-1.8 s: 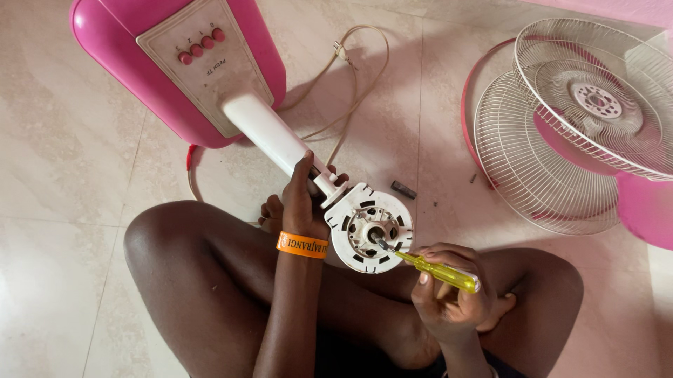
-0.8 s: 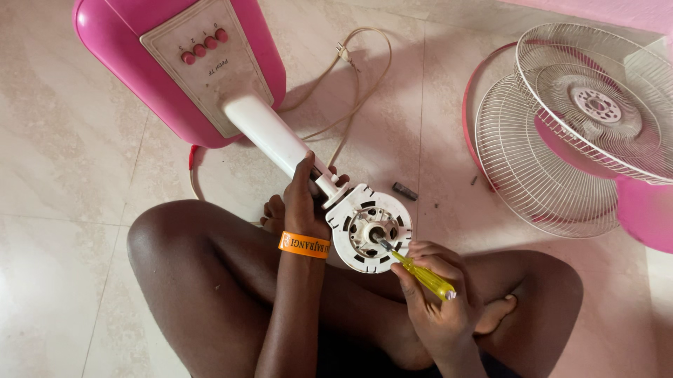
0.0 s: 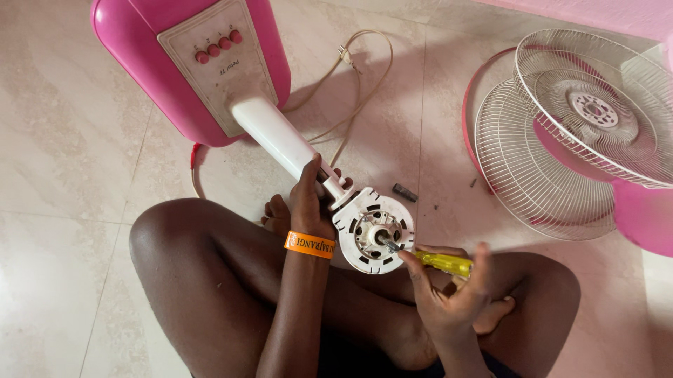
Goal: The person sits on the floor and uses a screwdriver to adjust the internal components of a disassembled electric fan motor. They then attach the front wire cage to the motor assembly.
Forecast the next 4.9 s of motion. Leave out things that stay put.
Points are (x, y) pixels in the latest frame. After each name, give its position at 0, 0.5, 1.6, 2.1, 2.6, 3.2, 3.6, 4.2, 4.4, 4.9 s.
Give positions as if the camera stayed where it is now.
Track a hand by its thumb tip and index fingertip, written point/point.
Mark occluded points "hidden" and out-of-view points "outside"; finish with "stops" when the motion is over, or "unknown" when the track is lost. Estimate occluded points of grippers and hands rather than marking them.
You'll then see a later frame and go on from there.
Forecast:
pink and white table fan body: (269, 130) (268, 132) (267, 131) (265, 131) (266, 130) (292, 113) (279, 126) (273, 126) stops
yellow screwdriver: (431, 259) (416, 267) (426, 266) (431, 253) (429, 253) (426, 252) (424, 252) (428, 244) (448, 244) (484, 242)
left hand: (315, 158)/(324, 164) (315, 159)/(325, 166) (315, 159)/(323, 167) (314, 156)/(323, 164) (309, 153)/(325, 164) (362, 177)/(350, 157) (356, 173)/(344, 166) (345, 166)/(331, 163) stops
right hand: (407, 257)/(474, 245) (413, 271)/(429, 252) (410, 261)/(444, 256) (431, 232)/(428, 212) (361, 259)/(401, 203) (383, 257)/(429, 201) (379, 252)/(415, 200) (386, 256)/(417, 197) (437, 245)/(448, 195) (485, 247)/(519, 226)

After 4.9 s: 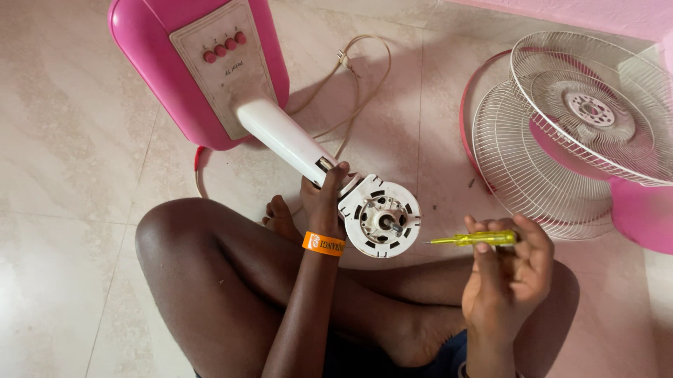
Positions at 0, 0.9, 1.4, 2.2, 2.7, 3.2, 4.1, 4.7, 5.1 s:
yellow screwdriver: (478, 239) (431, 255) (424, 254) (416, 255) (410, 249) (405, 248) (484, 241) (449, 204) (455, 194)
right hand: (480, 244)/(512, 222) (431, 263)/(452, 253) (421, 260)/(441, 250) (410, 259)/(426, 249) (418, 261)/(423, 236) (415, 255)/(416, 240) (508, 227)/(501, 220) (438, 204)/(446, 205) (440, 196)/(440, 193)

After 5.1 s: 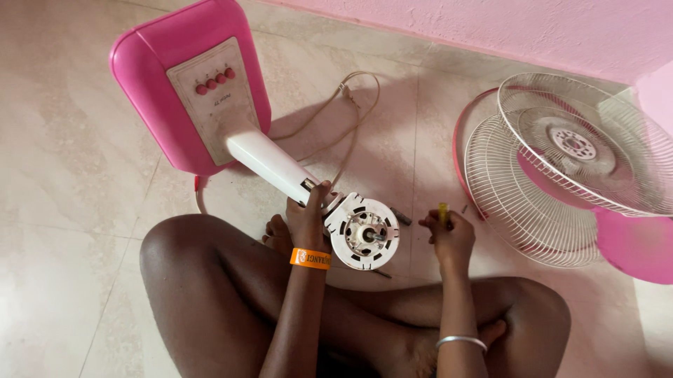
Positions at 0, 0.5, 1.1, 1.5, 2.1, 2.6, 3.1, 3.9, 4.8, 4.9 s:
yellow screwdriver: (443, 215) (404, 226) (401, 220) (403, 221) (430, 208) (419, 221) (433, 227) (450, 227) (430, 225) (426, 224)
right hand: (428, 216)/(429, 213) (381, 223)/(386, 219) (382, 218)/(391, 207) (382, 220)/(390, 218) (425, 217)/(427, 208) (420, 226)/(444, 212) (445, 218)/(450, 211) (466, 218)/(455, 215) (426, 224)/(458, 207) (422, 223)/(451, 207)

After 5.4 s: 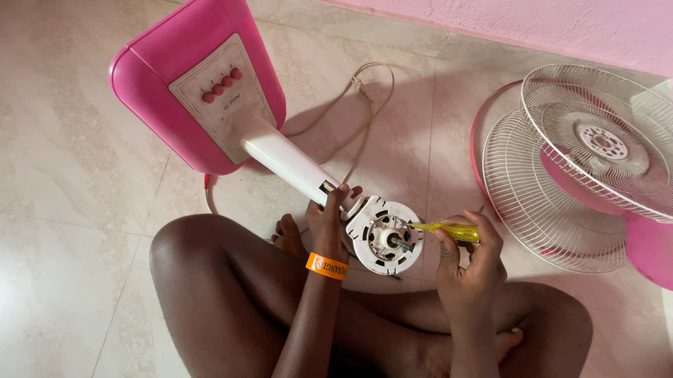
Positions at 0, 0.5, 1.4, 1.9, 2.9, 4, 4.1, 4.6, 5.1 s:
yellow screwdriver: (445, 229) (441, 229) (427, 229) (425, 232) (431, 233) (431, 232) (433, 235) (434, 239) (440, 242)
right hand: (439, 230)/(470, 213) (435, 230)/(461, 213) (428, 233)/(444, 212) (442, 240)/(446, 213) (435, 241)/(451, 212) (438, 238)/(461, 224) (435, 240)/(467, 232) (435, 237)/(456, 239) (438, 241)/(464, 244)

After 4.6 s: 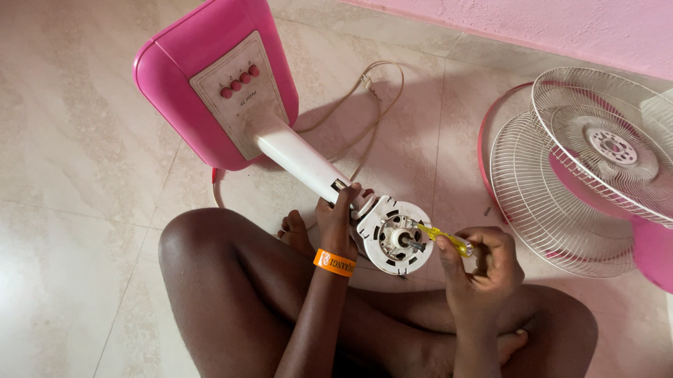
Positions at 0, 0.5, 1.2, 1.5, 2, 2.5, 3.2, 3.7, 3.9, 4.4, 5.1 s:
yellow screwdriver: (442, 238) (448, 241) (418, 241) (416, 241) (416, 241) (418, 241) (420, 243) (415, 239) stops
right hand: (442, 236)/(465, 238) (446, 240)/(473, 244) (421, 244)/(441, 233) (419, 247)/(439, 235) (417, 248)/(439, 237) (419, 245)/(445, 238) (415, 242)/(449, 238) (421, 243)/(436, 219) (405, 242)/(428, 230) (404, 244)/(430, 241) (417, 246)/(429, 215)

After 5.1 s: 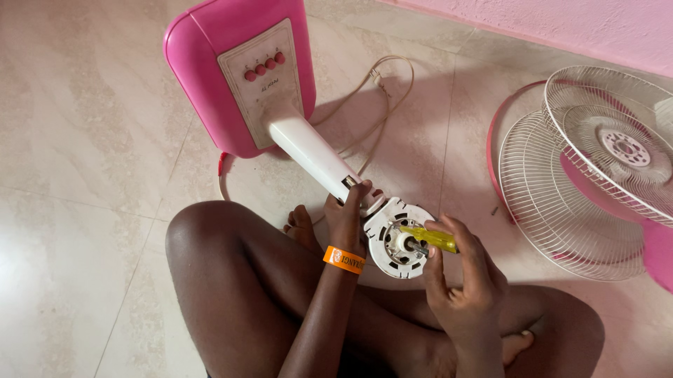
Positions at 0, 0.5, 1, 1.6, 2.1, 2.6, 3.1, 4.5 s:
right hand: (432, 245)/(446, 213) (420, 246)/(444, 233) (420, 246)/(442, 230) (422, 245)/(432, 228) (434, 247)/(445, 228) (431, 246)/(441, 228) (432, 247)/(444, 215) (427, 249)/(438, 222)

